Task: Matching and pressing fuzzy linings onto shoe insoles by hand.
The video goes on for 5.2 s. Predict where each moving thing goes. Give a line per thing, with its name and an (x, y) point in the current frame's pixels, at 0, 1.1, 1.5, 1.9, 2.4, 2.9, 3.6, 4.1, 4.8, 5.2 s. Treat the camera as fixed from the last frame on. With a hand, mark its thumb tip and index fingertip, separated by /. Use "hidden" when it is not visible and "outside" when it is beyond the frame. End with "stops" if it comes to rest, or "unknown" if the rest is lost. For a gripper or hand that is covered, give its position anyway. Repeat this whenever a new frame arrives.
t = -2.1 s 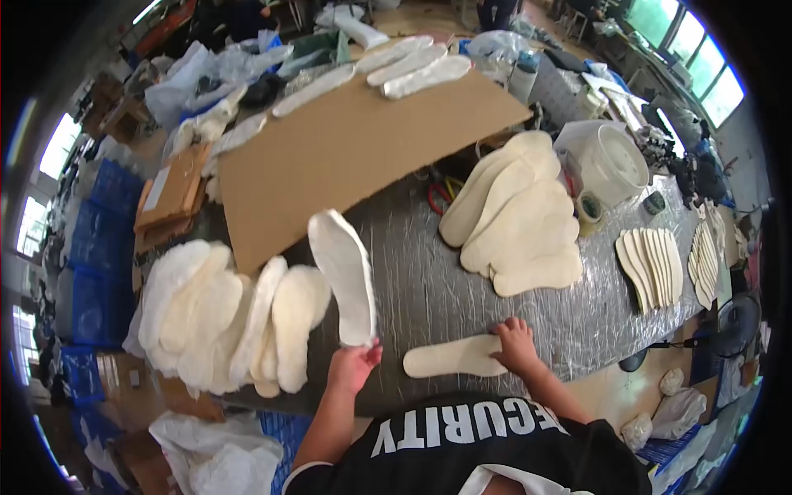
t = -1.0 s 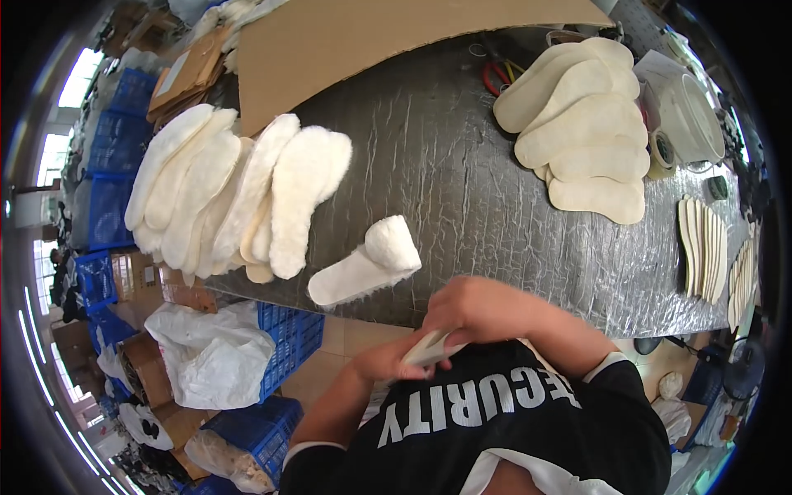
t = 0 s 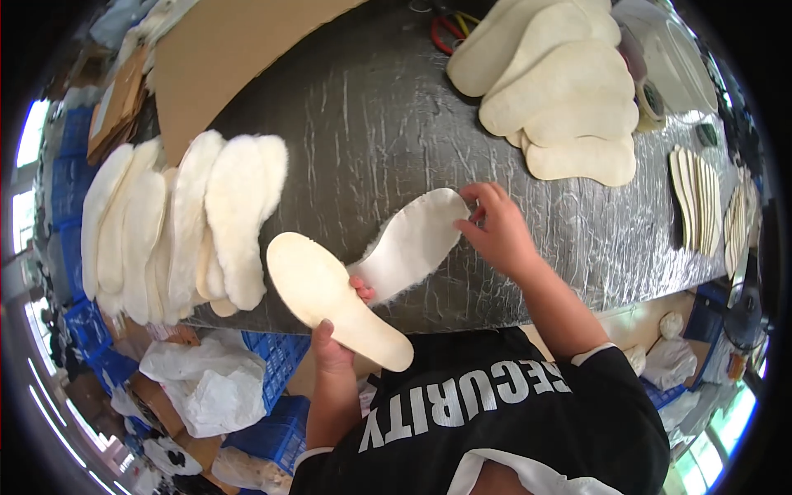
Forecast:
white fuzzy lining: (408, 245) (453, 228) (462, 242) (458, 249) (457, 251) (457, 252) (445, 247) (415, 245) (414, 245) (403, 243)
cream felt insole marked 6: (334, 301) (403, 263) (419, 251) (419, 248) (412, 250) (419, 247) (456, 272) (478, 259) (455, 265) (459, 261)
left hand: (329, 325)/(341, 271) (398, 318)/(381, 256) (408, 307)/(402, 235) (406, 304)/(401, 231) (403, 303)/(400, 233) (399, 298)/(401, 230) (456, 327)/(466, 247) (392, 279)/(392, 262) (380, 260)/(382, 266) (396, 252)/(407, 253)
right hand: (464, 221)/(463, 197) (476, 241)/(465, 220) (475, 240)/(460, 225) (473, 239)/(457, 224) unknown

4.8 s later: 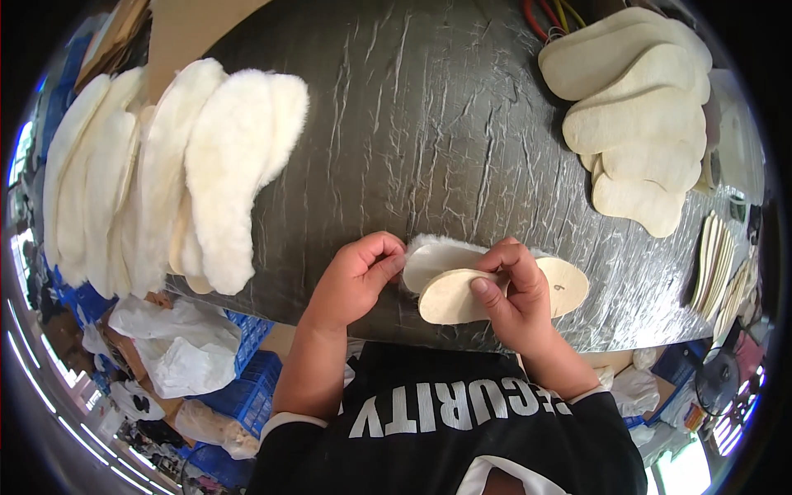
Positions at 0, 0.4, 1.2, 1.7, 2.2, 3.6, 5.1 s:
white fuzzy lining: (452, 255) (451, 250) (462, 249) (462, 265) (441, 273) (465, 336) (468, 368)
cream felt insole marked 6: (495, 292) (501, 289) (509, 287) (505, 291) (485, 290) (496, 327) (489, 355)
left hand: (402, 260)/(403, 267) (429, 261)/(440, 262) (445, 263)/(453, 267) (444, 324)/(441, 263) (422, 307)/(411, 273) (489, 332)/(487, 297) (504, 392)/(504, 366)
right hand: (470, 286)/(482, 272) (490, 269)/(497, 264) (493, 266)/(502, 262) (461, 289)/(491, 277) (472, 306)/(479, 262) (454, 272)/(434, 286) (420, 305)/(413, 318)

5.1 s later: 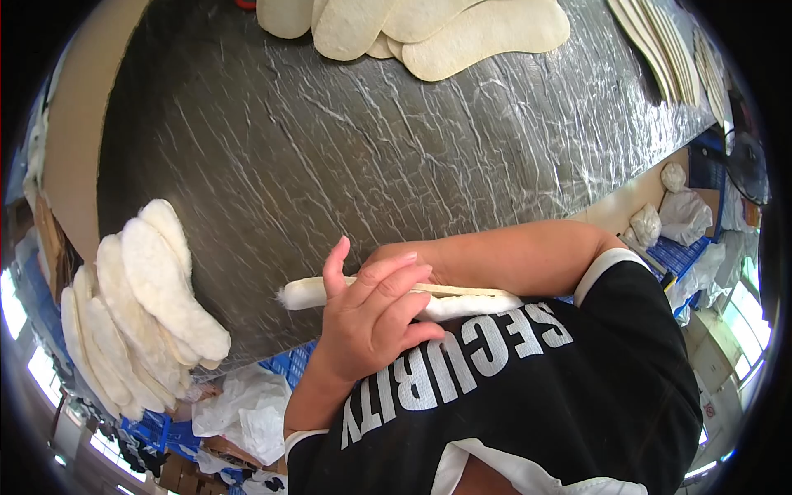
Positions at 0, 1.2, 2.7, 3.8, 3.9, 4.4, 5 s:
white fuzzy lining: (439, 307) (361, 251) hidden (103, 354) stops
white fuzzy lining: hidden hidden (29, 166) hidden (41, 265) (396, 131) (377, 176)
left hand: (444, 326)/(415, 303) (370, 262)/(322, 215) (45, 165)/(44, 167) unknown
right hand: (361, 278)/(361, 292) (422, 183)/(415, 136) (348, 174)/(327, 143) (322, 171)/(306, 145) (326, 166)/(315, 138) (476, 140)/(471, 128) (470, 173)/(479, 154)

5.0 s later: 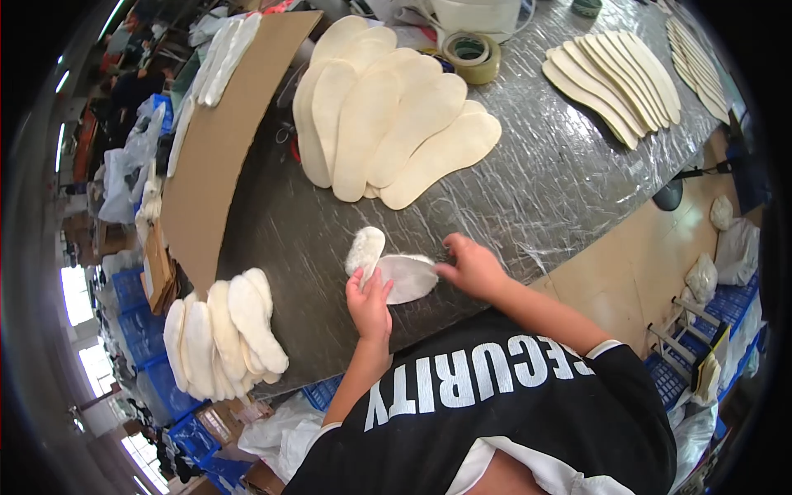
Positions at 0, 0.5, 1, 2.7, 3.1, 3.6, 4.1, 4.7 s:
white fuzzy lining: (390, 269) (412, 263) (405, 260) (430, 287) (430, 287) (430, 287) (448, 261) (445, 261)
cream felt insole marked 6: (364, 131) (364, 131) (364, 131) (369, 131) (386, 251) (398, 299) (422, 293) (435, 283)
cream felt insole: (329, 111) (329, 111) (329, 111) (340, 107) (346, 128) (340, 129) stops
left hand: (379, 279)/(361, 268) (400, 256)/(373, 248) (353, 266)/(350, 265) (342, 118)/(343, 114) (318, 102)/(320, 115) (373, 354)/(415, 288) (393, 327)/(397, 288) (398, 316)/(406, 277)
right hand: (440, 263)/(449, 249) (419, 270)/(427, 258) (446, 276)/(452, 263) (397, 97)/(395, 95) (458, 244)/(458, 240) (443, 265)/(452, 262) (477, 278)/(470, 264) (472, 275)/(462, 265)

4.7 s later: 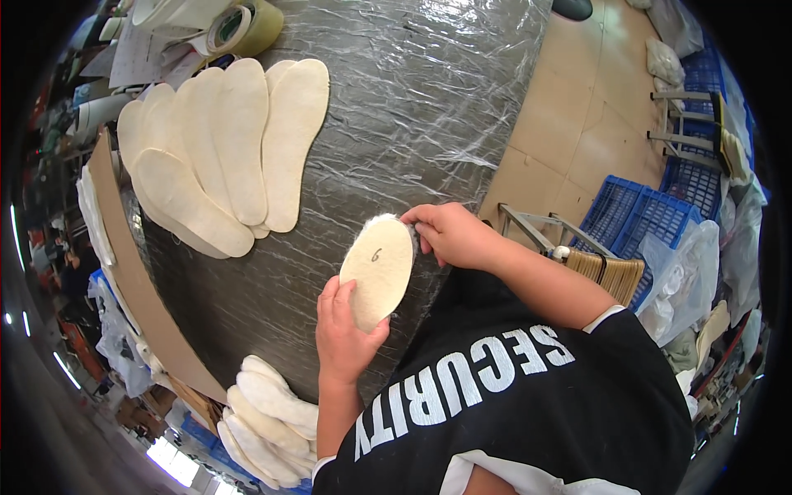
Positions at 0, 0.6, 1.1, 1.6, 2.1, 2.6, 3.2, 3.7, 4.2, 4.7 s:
white fuzzy lining: (394, 225) (383, 223) (385, 224) (370, 281) (361, 301) (365, 285) (354, 290) (355, 291) (359, 292) (380, 279)
cream felt insole marked 6: (375, 275) (374, 271) (373, 275) (385, 289) (385, 279) (355, 298) (351, 297) (354, 293) (354, 296) (378, 292)
left hand: (378, 321)/(350, 283) (379, 318)/(352, 279) (383, 316)/(353, 276) (366, 337)/(330, 305) (310, 344)/(317, 335) (339, 329)/(343, 325) unknown
right hand: (418, 228)/(401, 224) (418, 227)/(401, 224) (414, 243)/(399, 214) (429, 296)/(355, 270) (354, 346)/(338, 335) (342, 318)/(329, 311) (339, 303)/(335, 297) (341, 302)/(337, 296) (345, 312)/(333, 305) (361, 295)/(334, 285)

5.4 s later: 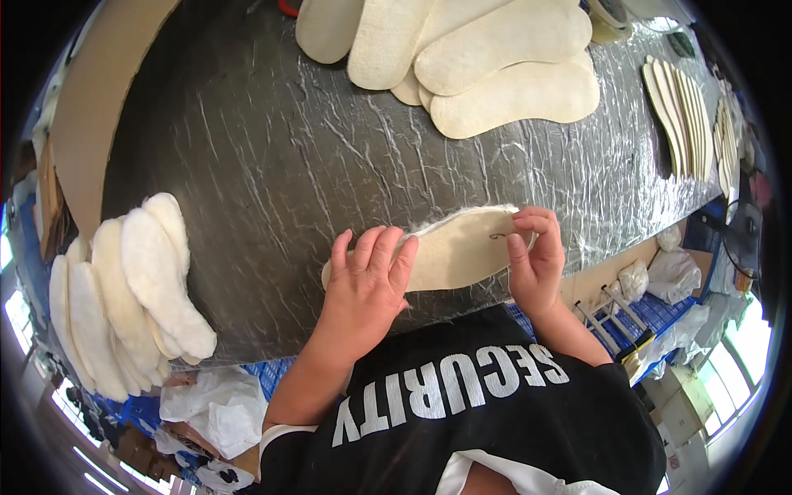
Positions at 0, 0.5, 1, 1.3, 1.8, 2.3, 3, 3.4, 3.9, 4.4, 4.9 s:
white fuzzy lining: (431, 224) (440, 257) (437, 253) (431, 254) (449, 248) (448, 249) (451, 254) (436, 291) (422, 269) (406, 246) (431, 270)
cream felt insole marked 6: (433, 252) (428, 245) (418, 240) (410, 228) (422, 234) (420, 238) (425, 239) (425, 248) (424, 248) (437, 253) (454, 264)
left hand: (404, 304)/(412, 246) (389, 318)/(381, 261) (412, 308)/(383, 260) (390, 292)/(372, 254) (411, 308)/(379, 256) (402, 311)/(371, 261) (410, 312)/(377, 259) (385, 300)/(376, 263) (395, 313)/(386, 269) (379, 299)/(382, 272) (432, 285)/(434, 290)
right hand: (506, 239)/(517, 226) (470, 274)/(477, 263) (425, 290)/(428, 283) (432, 287)/(428, 277) (429, 290)/(426, 280) (465, 235)/(459, 226) (472, 234)/(455, 221) (459, 240)/(442, 221) (453, 248)/(436, 232) (456, 269)/(439, 234) (468, 273)/(443, 236)

